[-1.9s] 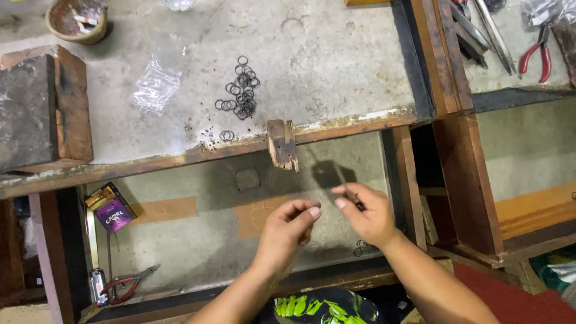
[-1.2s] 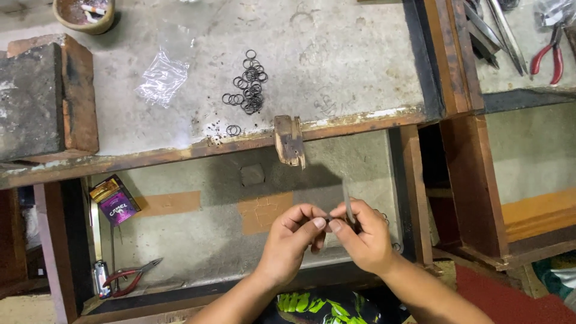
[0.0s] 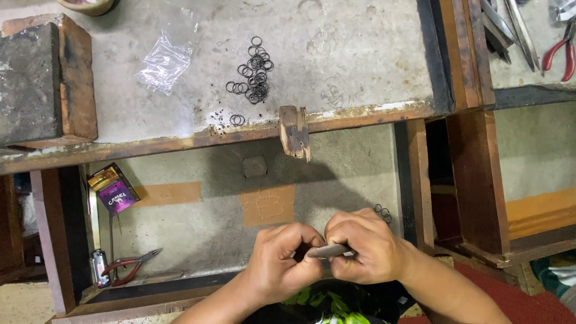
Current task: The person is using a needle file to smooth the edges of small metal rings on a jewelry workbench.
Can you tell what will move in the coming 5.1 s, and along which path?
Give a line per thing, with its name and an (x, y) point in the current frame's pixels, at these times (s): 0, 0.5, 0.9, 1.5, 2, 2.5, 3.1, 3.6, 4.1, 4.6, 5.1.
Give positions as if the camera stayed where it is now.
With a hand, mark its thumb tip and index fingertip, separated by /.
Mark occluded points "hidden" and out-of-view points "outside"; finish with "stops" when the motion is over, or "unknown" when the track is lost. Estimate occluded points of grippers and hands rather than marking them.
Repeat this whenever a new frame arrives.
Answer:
metal needle file: (329, 251) (336, 252) (338, 181) (324, 171) (325, 178) (321, 173) (316, 168) (323, 178) (330, 177) (330, 182) (323, 179)
small dark metal ring: (325, 249) (324, 249) (312, 195) (313, 177) (305, 163) stops
left hand: (321, 254)/(315, 251) (317, 245)/(316, 245) (305, 206)/(309, 203) (307, 180)/(311, 173) (307, 167)/(308, 168) (307, 168)/(303, 172) (305, 165)/(301, 171) (306, 163)/(303, 174) (306, 168)/(307, 175) (306, 163)/(308, 172) (305, 164)/(301, 175)
right hand: (327, 256)/(335, 248) (329, 249)/(334, 246) (349, 206)/(334, 180) (314, 185)/(309, 173) (338, 201)/(333, 178) (336, 195)/(329, 174) (334, 194)/(325, 175) (337, 198)/(332, 178) (343, 203)/(338, 183) (343, 206)/(340, 187) (338, 206)/(335, 185)

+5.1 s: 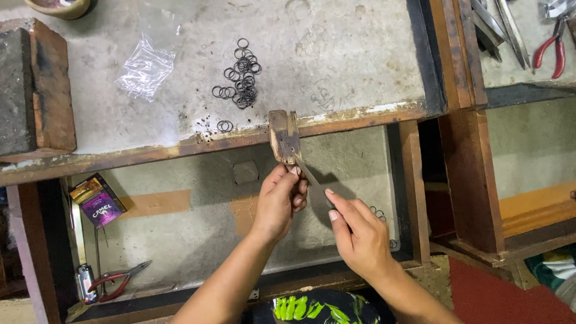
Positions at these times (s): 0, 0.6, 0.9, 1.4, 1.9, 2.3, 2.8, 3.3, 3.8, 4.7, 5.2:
metal needle file: (318, 186) (320, 187) (320, 188) (325, 186) (324, 189) (325, 188) (321, 186) (322, 186) (329, 184) (322, 185) (318, 181)
right hand: (334, 214)/(330, 193) (335, 215)/(332, 195) (334, 215)/(331, 196) (336, 212)/(336, 194) (337, 214)/(335, 196) (342, 214)/(338, 196) (343, 213)/(337, 194) (343, 214)/(337, 196) (346, 216)/(344, 196) (343, 212)/(335, 200) (336, 204)/(327, 190)

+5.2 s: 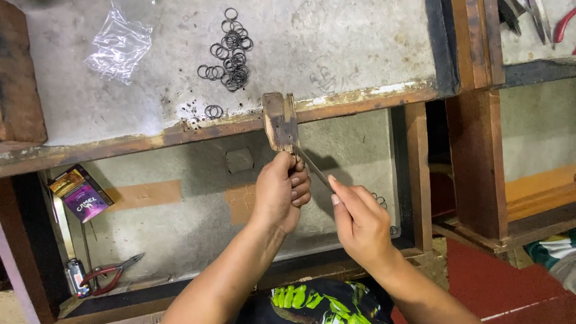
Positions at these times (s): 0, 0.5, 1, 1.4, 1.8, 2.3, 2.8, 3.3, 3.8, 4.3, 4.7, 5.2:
metal needle file: (318, 173) (311, 163) (308, 157) (302, 144) (348, 140) (341, 150) (342, 189) (358, 207) (354, 197) (329, 184) (323, 173) (330, 176)
small dark metal ring: (294, 156) (295, 155) (295, 156) (295, 156) (299, 169) (305, 189) (311, 210) (329, 231) (328, 230) (330, 227) (325, 228) (297, 161)
left hand: (297, 163)/(297, 167) (299, 163)/(299, 167) (298, 163)/(298, 167) (299, 161)/(297, 167) (292, 176)/(295, 182) (281, 243)/(287, 241) (307, 205)/(307, 204) (320, 232)/(324, 237) (324, 230)/(327, 241) (324, 233)/(323, 245) (326, 225)/(327, 221) (300, 163)/(303, 169)
right hand: (337, 197)/(327, 183) (333, 194)/(325, 179) (330, 186)/(321, 170) (323, 172)/(314, 155) (355, 175)/(354, 156) (349, 187)/(350, 167) (335, 217)/(331, 194) (343, 236)/(339, 231) (341, 235)/(336, 230) (337, 223)/(335, 229) (331, 222)/(332, 234) (343, 211)/(341, 185)

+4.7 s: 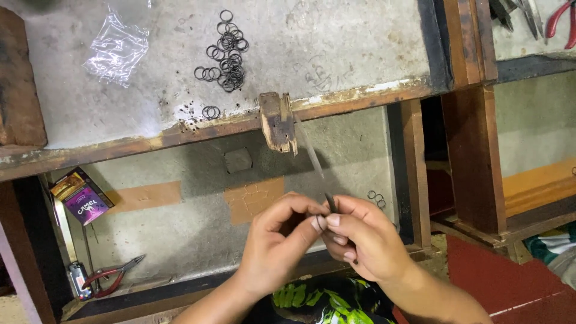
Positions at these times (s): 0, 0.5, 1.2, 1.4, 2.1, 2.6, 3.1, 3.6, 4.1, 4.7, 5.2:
small dark metal ring: (321, 222) (294, 158) (294, 158) (294, 157) (294, 158) (293, 156) (294, 159) (295, 158) (298, 156) (294, 155) (293, 156)
left hand: (322, 220)/(323, 216) (296, 160)/(300, 166) (294, 163)/(297, 168) (296, 160)/(296, 163) (293, 163)/(293, 171) (293, 160)/(295, 167) (290, 164)/(289, 177) (296, 163)/(292, 156) (296, 158)/(292, 152) (290, 159)/(290, 158) (299, 164)/(290, 160)
right hand: (327, 217)/(328, 229) (340, 207)/(338, 181) (334, 201)/(332, 177) (335, 194)/(325, 172) (332, 200)/(327, 179) (335, 199)/(326, 180) (338, 199)/(327, 180) (337, 200)/(328, 179) (336, 199)/(328, 179) (331, 205)/(330, 181) (330, 204)/(327, 181)

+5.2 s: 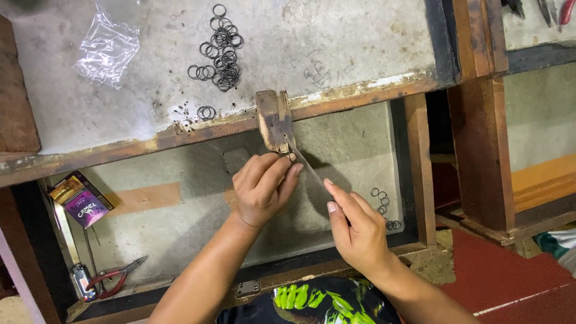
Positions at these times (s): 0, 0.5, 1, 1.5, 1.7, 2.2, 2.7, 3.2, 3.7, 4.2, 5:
metal needle file: (311, 169) (313, 171) (309, 164) (304, 157) (312, 162) (301, 152) (299, 145) (296, 145) (292, 141) (292, 141) (302, 155)
left hand: (299, 165)/(289, 161) (294, 160)/(289, 164) stops
right hand: (331, 206)/(328, 182) (333, 206)/(331, 183) (330, 195)/(321, 177) (331, 189)/(320, 171) (340, 197)/(329, 176) (330, 185)/(319, 167) (326, 179)/(315, 159) (322, 174)/(310, 155) (320, 170)/(308, 151) (317, 170)/(305, 151) (328, 191)/(318, 172)

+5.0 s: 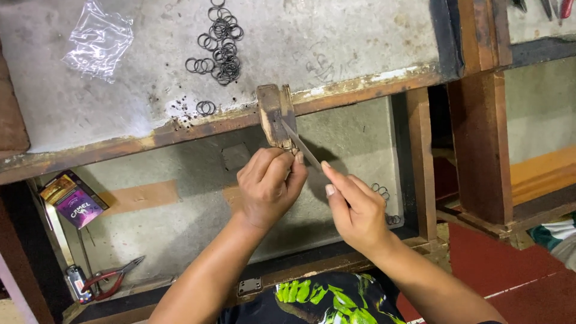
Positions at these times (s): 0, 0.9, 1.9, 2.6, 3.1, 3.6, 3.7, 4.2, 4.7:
metal needle file: (306, 151) (317, 168) (376, 179) (368, 185) (381, 186) (358, 186) (341, 181) (309, 124) (310, 113)
small dark metal ring: (295, 152) (291, 148) (342, 242) (342, 247) (336, 246) (331, 238) (324, 227) (297, 167) (296, 157)
left hand: (295, 153)/(294, 161) (292, 154)/(292, 159) (336, 241)/(333, 246) (334, 249)/(331, 254) (330, 254)/(326, 255) (329, 247)/(322, 252) (325, 234)/(316, 243) (297, 173)/(298, 182) (295, 161)/(297, 165)
right hand: (332, 188)/(322, 168) (339, 207)/(330, 181) (359, 232)/(345, 233) (356, 245)/(335, 232) (354, 242)/(344, 237) (343, 236)/(335, 237) (333, 223)/(332, 233) (307, 167)/(300, 168) (304, 155)/(297, 154)

